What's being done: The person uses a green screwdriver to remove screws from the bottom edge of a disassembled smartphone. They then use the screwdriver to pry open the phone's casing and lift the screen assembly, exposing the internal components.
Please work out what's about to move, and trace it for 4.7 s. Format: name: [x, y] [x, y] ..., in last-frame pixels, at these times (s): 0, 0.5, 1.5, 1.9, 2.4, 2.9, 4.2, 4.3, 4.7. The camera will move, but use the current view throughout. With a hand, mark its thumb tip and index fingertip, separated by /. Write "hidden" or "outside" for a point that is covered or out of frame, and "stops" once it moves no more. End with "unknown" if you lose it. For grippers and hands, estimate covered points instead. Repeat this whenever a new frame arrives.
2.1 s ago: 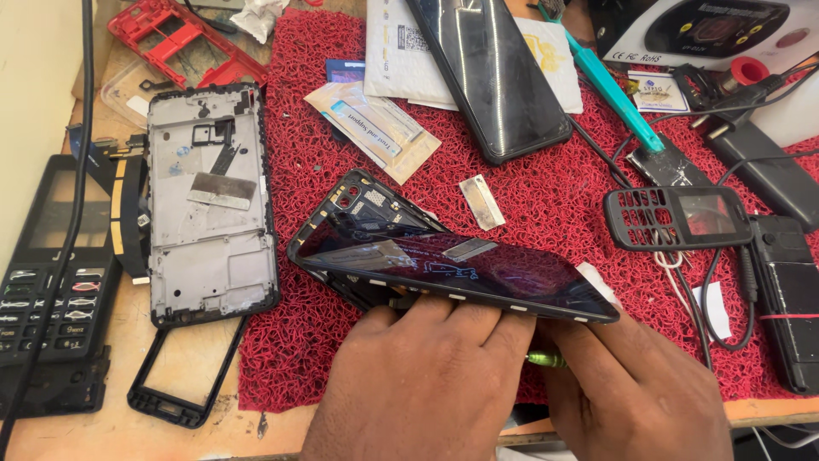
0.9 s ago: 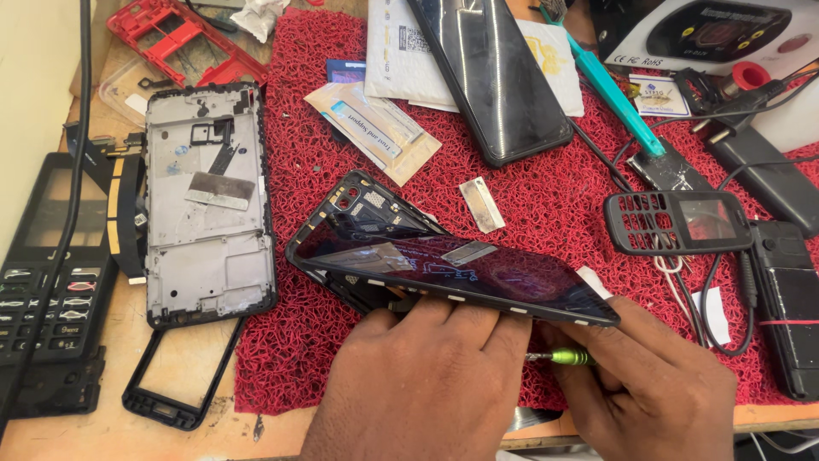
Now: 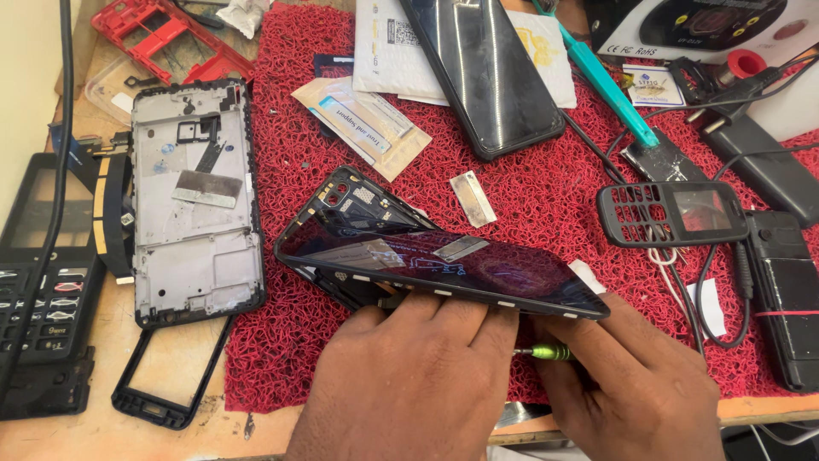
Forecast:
green screwdriver: [550, 352] [568, 349] [549, 350] [550, 346] [543, 348] [543, 348] [563, 347] stops
left hand: [494, 360]/[497, 302] [496, 364]/[499, 305] [478, 395]/[494, 302] [464, 392]/[490, 302] [468, 391]/[491, 306] [465, 389]/[488, 321] [471, 393]/[487, 332] stops
right hand: [554, 351]/[545, 301] [566, 354]/[558, 293] [549, 345]/[537, 300] [548, 347]/[539, 299] [543, 348]/[533, 299] [547, 351]/[539, 299] [565, 346]/[551, 284] stops

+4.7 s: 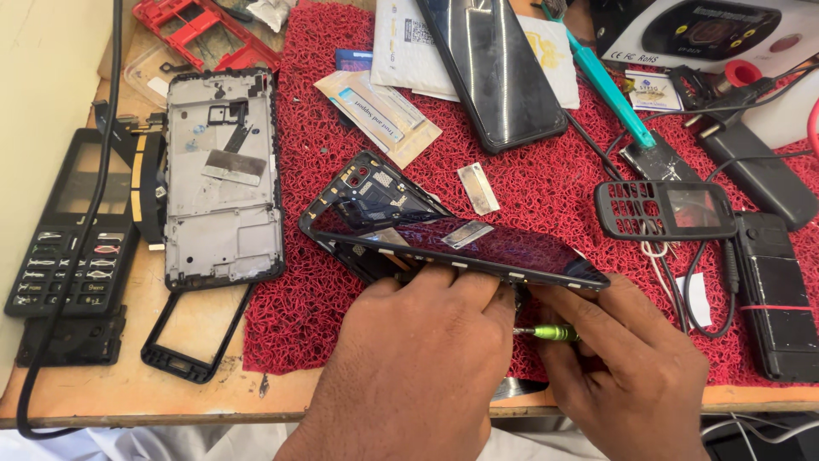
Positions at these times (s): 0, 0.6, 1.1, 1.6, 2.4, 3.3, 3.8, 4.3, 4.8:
green screwdriver: [554, 333] [559, 333] [553, 331] [558, 331] [561, 328] [619, 347] [729, 313] [640, 282] [622, 280]
black smartphone screen assembly: [457, 250] [459, 251] [457, 251] [456, 250] [457, 251] [448, 246] [435, 239] stops
left hand: [469, 368]/[485, 313] [471, 368]/[486, 314] [467, 369]/[482, 318] [469, 367]/[486, 319] [468, 368]/[484, 321] [465, 364]/[488, 299] [491, 373]/[482, 293] [491, 368]/[480, 298] [497, 367]/[488, 284]
right hand: [555, 331]/[545, 276] [559, 335]/[551, 276] [553, 335]/[537, 278] [552, 335]/[547, 279] [561, 339]/[546, 285] [623, 370]/[624, 337] [667, 328]/[655, 299] [593, 289]/[708, 244] [577, 287]/[666, 247]

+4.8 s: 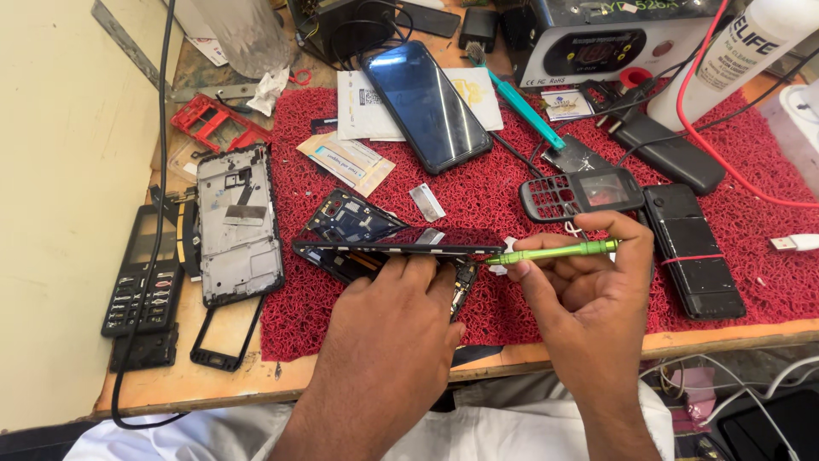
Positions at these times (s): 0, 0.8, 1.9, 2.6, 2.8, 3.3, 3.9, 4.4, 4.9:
green screwdriver: [554, 252] [552, 253] [554, 252] [551, 251] [550, 251] [553, 251] [586, 302] [487, 273] [483, 278]
left hand: [464, 338]/[448, 273] [465, 339]/[448, 272] [468, 332]/[446, 267] [464, 327]/[446, 266] [464, 329]/[447, 266] [465, 330]/[444, 269] [466, 330]/[446, 278] [467, 333]/[443, 299] [462, 328]/[441, 297]
right hand: [522, 265]/[580, 220] [520, 264]/[578, 220] [522, 262]/[581, 219] [519, 262]/[577, 221] [517, 262]/[574, 220] [522, 261]/[582, 223] [553, 317]/[543, 270] [501, 288]/[485, 267] [506, 281]/[472, 259]

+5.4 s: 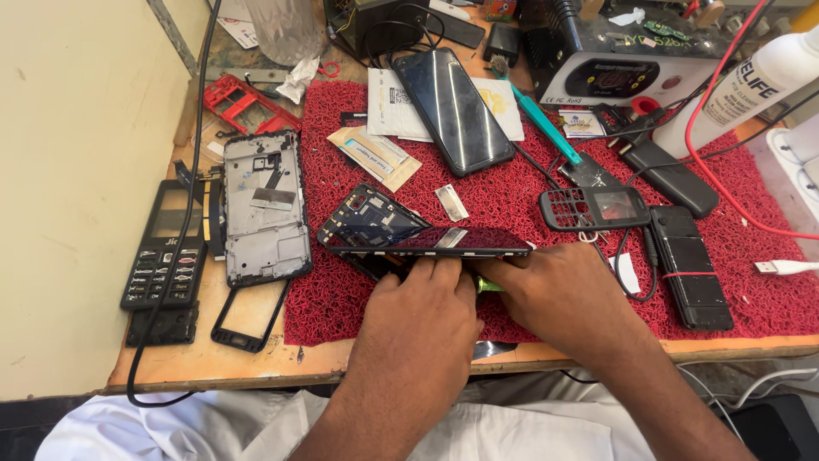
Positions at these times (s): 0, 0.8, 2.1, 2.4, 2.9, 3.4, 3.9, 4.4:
green screwdriver: [488, 284] [488, 288] [531, 304] [532, 294] [543, 285] [561, 288] [568, 279] [584, 285]
left hand: [479, 332]/[455, 299] [461, 340]/[454, 303] [459, 339]/[457, 305] [459, 342]/[456, 307] [467, 335]/[459, 305] [459, 337]/[460, 305] [460, 343]/[462, 307] [468, 336]/[464, 315]
right hand: [507, 282]/[483, 264] [506, 285]/[482, 264] [520, 315]/[497, 264] [518, 301]/[510, 272] [501, 304]/[507, 290] [540, 292]/[546, 283] [519, 290]/[535, 276] [529, 297]/[551, 284]

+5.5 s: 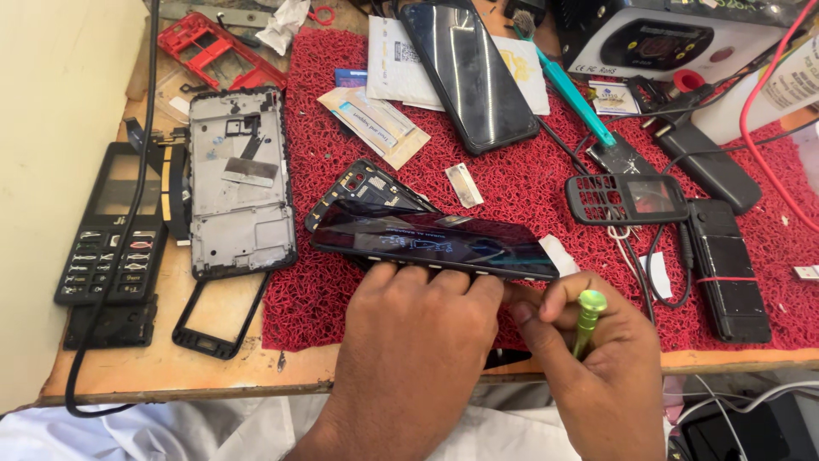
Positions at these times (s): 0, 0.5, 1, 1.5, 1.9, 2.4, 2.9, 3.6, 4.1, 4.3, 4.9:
green screwdriver: [587, 320] [581, 315] [565, 288] [563, 282] [573, 293] [558, 275] [545, 279] [559, 295] [562, 294] [558, 294] [565, 294]
black smartphone screen assembly: [435, 242] [432, 242] [435, 242] [433, 242] [444, 237] [454, 236] [458, 238] [457, 236] [453, 235] stops
left hand: [482, 312]/[474, 309] [492, 318]/[478, 302] [483, 310]/[478, 299] [460, 308]/[487, 286] [461, 315]/[498, 261] [464, 331]/[495, 246] [464, 330]/[491, 256] [463, 332]/[490, 259] [462, 335]/[491, 254] stops
right hand: [524, 311]/[542, 317] [517, 312]/[508, 294] [505, 305]/[492, 299] [506, 292]/[496, 290] [543, 298]/[558, 300] [535, 292]/[557, 283] [541, 293]/[541, 269] [547, 298]/[533, 263] [550, 298]/[537, 261] [549, 301]/[534, 261] [550, 297]/[534, 268]

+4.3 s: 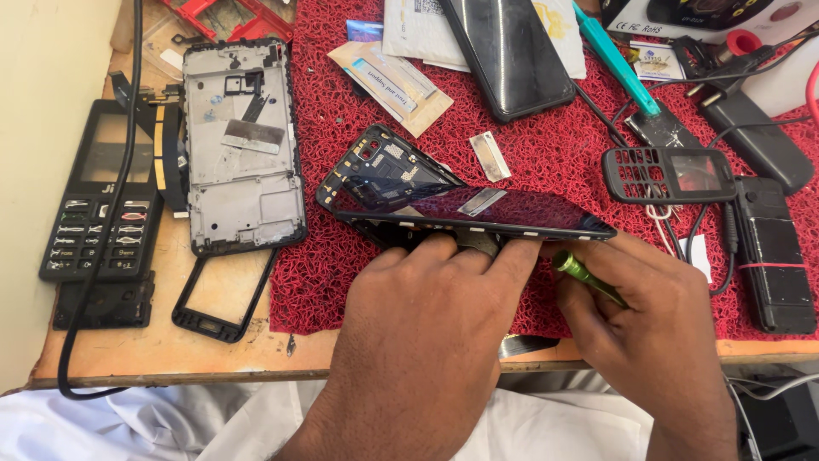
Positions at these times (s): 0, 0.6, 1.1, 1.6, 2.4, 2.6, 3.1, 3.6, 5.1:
green screwdriver: [586, 277] [594, 276] [708, 269] [682, 213] [676, 213] [672, 214] [666, 227] [678, 229] [655, 239]
left hand: [483, 316]/[518, 229] [485, 316]/[520, 230] [482, 317]/[520, 235] [507, 300]/[530, 224] stops
right hand: [574, 283]/[561, 240] [576, 279]/[561, 248] [750, 221]/[714, 223] [689, 196]/[728, 147] [670, 198]/[719, 152] [667, 200]/[715, 152] [641, 213]/[702, 181] [669, 208]/[714, 183] [628, 226]/[691, 196]

